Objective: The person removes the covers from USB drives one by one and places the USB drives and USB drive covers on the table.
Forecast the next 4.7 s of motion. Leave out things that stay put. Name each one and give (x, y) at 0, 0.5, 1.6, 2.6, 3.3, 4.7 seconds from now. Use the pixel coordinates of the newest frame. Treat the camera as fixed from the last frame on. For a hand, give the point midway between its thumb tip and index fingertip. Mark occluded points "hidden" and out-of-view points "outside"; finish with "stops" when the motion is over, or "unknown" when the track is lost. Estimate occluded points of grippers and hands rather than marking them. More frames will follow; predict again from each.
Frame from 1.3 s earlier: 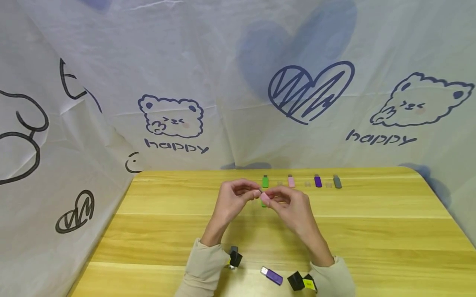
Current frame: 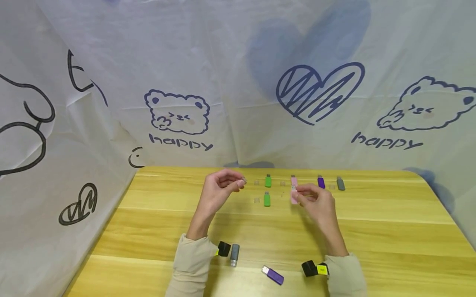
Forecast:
clear USB cap: (245, 181) (247, 184) (278, 197) (285, 203) stops
left hand: (242, 179) (244, 181) (274, 194) (282, 197) (271, 183) (254, 182)
right hand: (291, 189) (293, 196) (312, 189) (337, 191) (335, 190) (293, 214)

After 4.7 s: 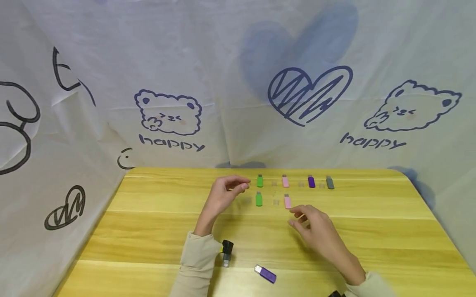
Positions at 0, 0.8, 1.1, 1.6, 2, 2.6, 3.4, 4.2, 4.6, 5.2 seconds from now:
purple USB drive: (267, 275) (264, 273) (267, 269) (271, 256) (278, 221) (274, 194) (271, 194) stops
clear USB cap: (258, 269) (258, 269) (259, 267) (263, 254) (271, 218) (269, 190) (266, 188) stops
left hand: (247, 182) (244, 181) (244, 181) (245, 182) (248, 183) (253, 184) (262, 183) stops
right hand: (285, 213) (257, 261) (259, 266) (260, 252) (270, 219) (269, 192) stops

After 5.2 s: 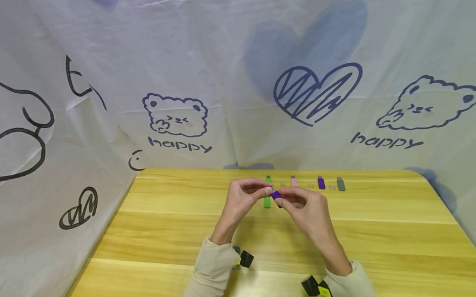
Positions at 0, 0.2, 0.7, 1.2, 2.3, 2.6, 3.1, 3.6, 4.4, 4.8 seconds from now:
purple USB drive: (277, 196) (278, 197) (280, 199) (281, 198) (327, 199) (326, 204) stops
clear USB cap: (272, 190) (273, 191) (277, 191) (262, 183) (265, 188) (267, 192) (272, 195) (298, 196) (312, 206) (313, 206)
left hand: (269, 186) (270, 186) (269, 185) (258, 180) (260, 184) (262, 187) (269, 191) (294, 194) (309, 200) (307, 199)
right hand: (273, 193) (274, 194) (276, 197) (277, 195) (322, 193) (321, 198) (322, 200) (340, 189) (368, 191) (367, 191)

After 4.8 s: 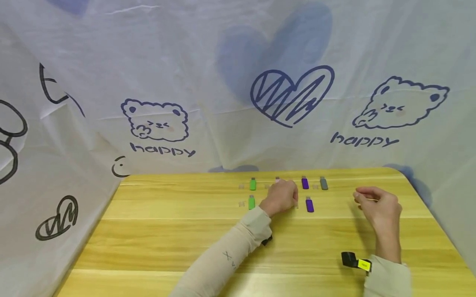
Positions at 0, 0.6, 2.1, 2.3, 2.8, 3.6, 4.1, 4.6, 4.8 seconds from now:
gray USB drive: (215, 263) (215, 263) (215, 259) (213, 261) (216, 259) (244, 206) (254, 200) (250, 198) (249, 198)
clear USB cap: (216, 269) (216, 269) (216, 268) (213, 267) (214, 265) (239, 207) (249, 198) (247, 196) (247, 195)
left hand: (291, 200) (249, 175) (192, 177) (189, 177) (194, 177) (221, 183) (238, 190) (246, 192) (246, 192)
right hand: (347, 190) (342, 188) (213, 254) (212, 259) (217, 256) (240, 206) (252, 198) stops

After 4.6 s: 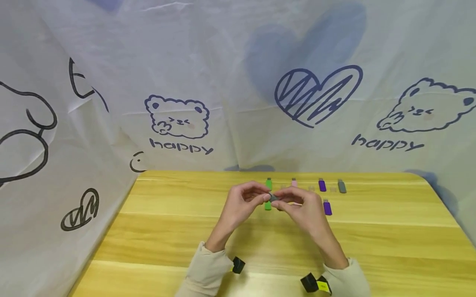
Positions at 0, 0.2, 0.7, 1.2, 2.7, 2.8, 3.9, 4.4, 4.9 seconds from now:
gray USB drive: (273, 198) (273, 198) (270, 198) (269, 200) (350, 201) (351, 204) (351, 210) stops
clear USB cap: (269, 196) (268, 195) (266, 195) (265, 195) (254, 188) (258, 191) (316, 205) (343, 206) (340, 210)
left hand: (266, 192) (266, 192) (264, 191) (262, 190) (251, 187) (254, 188) (310, 202) (337, 200) (336, 205)
right hand: (270, 197) (269, 196) (267, 196) (266, 197) (344, 193) (345, 195) (346, 201) (390, 198) (392, 201)

